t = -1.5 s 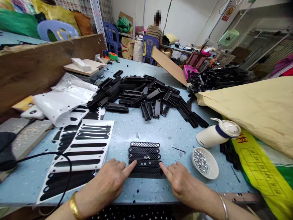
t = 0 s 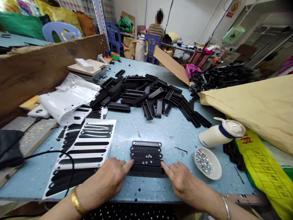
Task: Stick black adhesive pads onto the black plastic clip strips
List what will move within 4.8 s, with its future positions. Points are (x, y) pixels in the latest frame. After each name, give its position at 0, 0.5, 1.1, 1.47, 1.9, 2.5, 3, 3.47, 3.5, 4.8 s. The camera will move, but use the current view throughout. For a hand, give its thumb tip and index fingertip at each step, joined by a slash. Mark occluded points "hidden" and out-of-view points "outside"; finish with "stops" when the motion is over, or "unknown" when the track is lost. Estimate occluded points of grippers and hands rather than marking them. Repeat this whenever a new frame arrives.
small silver nut: (143, 163) (141, 165) (137, 168) hidden hidden hidden hidden hidden hidden hidden
small silver nut: (151, 162) (151, 165) (152, 169) hidden hidden hidden hidden hidden hidden hidden
left hand: (118, 172)/(133, 164) (139, 165)/(140, 168) (133, 173)/(138, 169) (128, 178)/(140, 168) (128, 179)/(141, 168) (128, 181)/(141, 169) (128, 184)/(141, 169) (116, 184)/(134, 169) (116, 184)/(134, 169) (132, 186)/(131, 167)
right hand: (178, 179)/(161, 163) (154, 164)/(153, 167) (154, 172)/(152, 172) (161, 182)/(150, 170) (175, 186)/(162, 172) (178, 184)/(162, 172) (177, 190)/(161, 173) (170, 189)/(166, 175) (170, 189)/(165, 175) (174, 188)/(164, 174)

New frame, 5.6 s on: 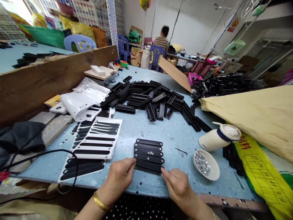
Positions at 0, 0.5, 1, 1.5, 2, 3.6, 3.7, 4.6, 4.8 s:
bunch of small silver nuts: (151, 153) (151, 153) (151, 153) (149, 151) hidden hidden hidden (196, 157) hidden
left hand: (133, 162)/(138, 163) (134, 162)/(134, 162) (137, 162)/(132, 161) (143, 164)/(143, 145) (143, 163)/(142, 143) (140, 161)/(138, 145) (140, 161)/(138, 145) (129, 176)/(133, 157) (107, 183)/(112, 167)
right hand: (166, 175)/(160, 170) (166, 173)/(160, 170) (166, 167)/(161, 165) (151, 154)/(150, 156) (151, 154)/(151, 158) (154, 151)/(152, 151) (152, 155)/(150, 154) (197, 157)/(194, 154) (154, 169)/(147, 168)

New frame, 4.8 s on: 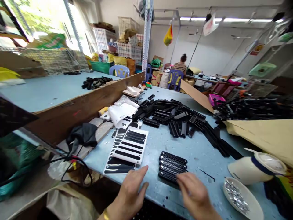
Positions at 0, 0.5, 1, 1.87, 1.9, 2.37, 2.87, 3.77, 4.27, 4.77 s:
white backing sheet of black pads: (131, 147) (133, 145) (132, 151) (132, 179) (132, 179) (133, 176) (135, 161) stops
black adhesive pad: hidden hidden (134, 154) (134, 182) (134, 182) (148, 168) (180, 179) (179, 172) (174, 176) (172, 176)
small silver nut: (161, 173) (161, 173) (161, 173) (161, 173) (161, 173) (161, 173) (161, 173) (161, 173) (160, 179) (160, 179)
left hand: (143, 182)/(148, 168) (114, 169)/(110, 157) (122, 163)/(122, 161) (129, 185)/(133, 185) (129, 185)/(134, 185) (127, 180)/(130, 173) unknown
right hand: (183, 180)/(176, 177) (141, 156)/(138, 161) (147, 150)/(144, 156) (129, 185)/(127, 179) (130, 184)/(127, 178) (149, 154)/(148, 154) (177, 181)/(175, 173) (194, 184)/(189, 178) (184, 184)/(179, 178) (179, 183)/(175, 178)

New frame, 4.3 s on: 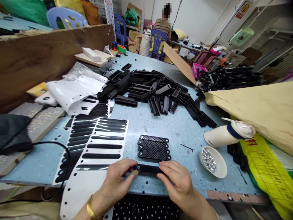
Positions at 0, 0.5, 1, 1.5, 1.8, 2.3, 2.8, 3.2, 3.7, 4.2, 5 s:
black plastic clip strip: (151, 170) (150, 170) (149, 170) (148, 170) (148, 170) (147, 170) (147, 169) (153, 170) (157, 170) (154, 167) (153, 168)
black adhesive pad: (152, 169) (150, 168) (149, 167) (148, 167) (149, 167) (148, 167) (149, 167) (154, 168) (159, 169) (170, 169) (171, 169)
black hex key: (187, 147) (187, 147) (187, 147) (187, 147) (187, 147) (187, 147) (187, 147) (187, 147) (187, 147) (185, 144) (178, 177)
left hand: (135, 170)/(139, 165) (136, 170)/(140, 166) (136, 169)/(140, 165) (136, 169)/(141, 161) (137, 170)/(142, 167) (137, 169)/(142, 167) (138, 169)/(142, 168) (138, 170)/(142, 168) (150, 176)/(156, 169) (166, 171)/(168, 168) (167, 171)/(170, 170)
right hand: (163, 173)/(158, 167) (158, 172)/(153, 167) (156, 171)/(151, 169) (155, 171)/(151, 167) (154, 171)/(151, 166) (155, 173)/(152, 166) (157, 174)/(152, 166) (173, 175)/(172, 165) (179, 173)/(176, 169) (195, 152)/(189, 151) (190, 185)/(189, 193)

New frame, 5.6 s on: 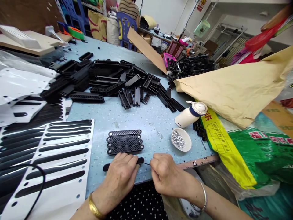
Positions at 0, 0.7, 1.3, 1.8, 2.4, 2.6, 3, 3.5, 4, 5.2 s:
black adhesive pad: (140, 160) (140, 160) (139, 161) (139, 161) (130, 165) (130, 166) (129, 163) (129, 163) (129, 163) (125, 168)
black hex key: (148, 164) (146, 164) (155, 147) stops
left hand: (137, 164)/(141, 161) (137, 163)/(141, 160) (136, 163)/(142, 162) (136, 163)/(143, 161) (121, 166)/(124, 172) stops
right hand: (156, 168)/(154, 176) (153, 166)/(146, 165) (143, 161)/(143, 166) (141, 161)/(143, 163) (136, 170)/(139, 174) (137, 168)/(140, 172) (142, 160)/(145, 164) (143, 160)/(145, 164) (143, 161)/(146, 164) (132, 176)/(126, 183)

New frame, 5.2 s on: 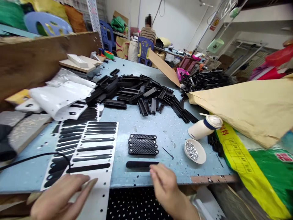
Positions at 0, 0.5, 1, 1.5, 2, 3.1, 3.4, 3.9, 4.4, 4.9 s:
white backing sheet of black pads: (92, 163) (92, 172) (95, 174) (98, 170) (97, 173) (97, 175) (95, 178) (89, 184) (96, 173) (103, 159)
black adhesive pad: (143, 164) (143, 164) (133, 166) (133, 165) (131, 160) (135, 162) (139, 162) stops
black adhesive pad: (89, 168) (89, 168) (89, 168) (89, 168) (89, 168) (89, 168) (89, 168) (97, 195) (142, 139) (139, 167)
right hand: (151, 172)/(146, 178) (91, 217)/(85, 206) (139, 166)/(133, 167) (128, 165)/(128, 168) (135, 161)/(128, 160) (147, 164)/(137, 159) (138, 174)/(128, 171) (90, 200)/(83, 201) (136, 142)/(135, 138) (139, 170)/(136, 164)

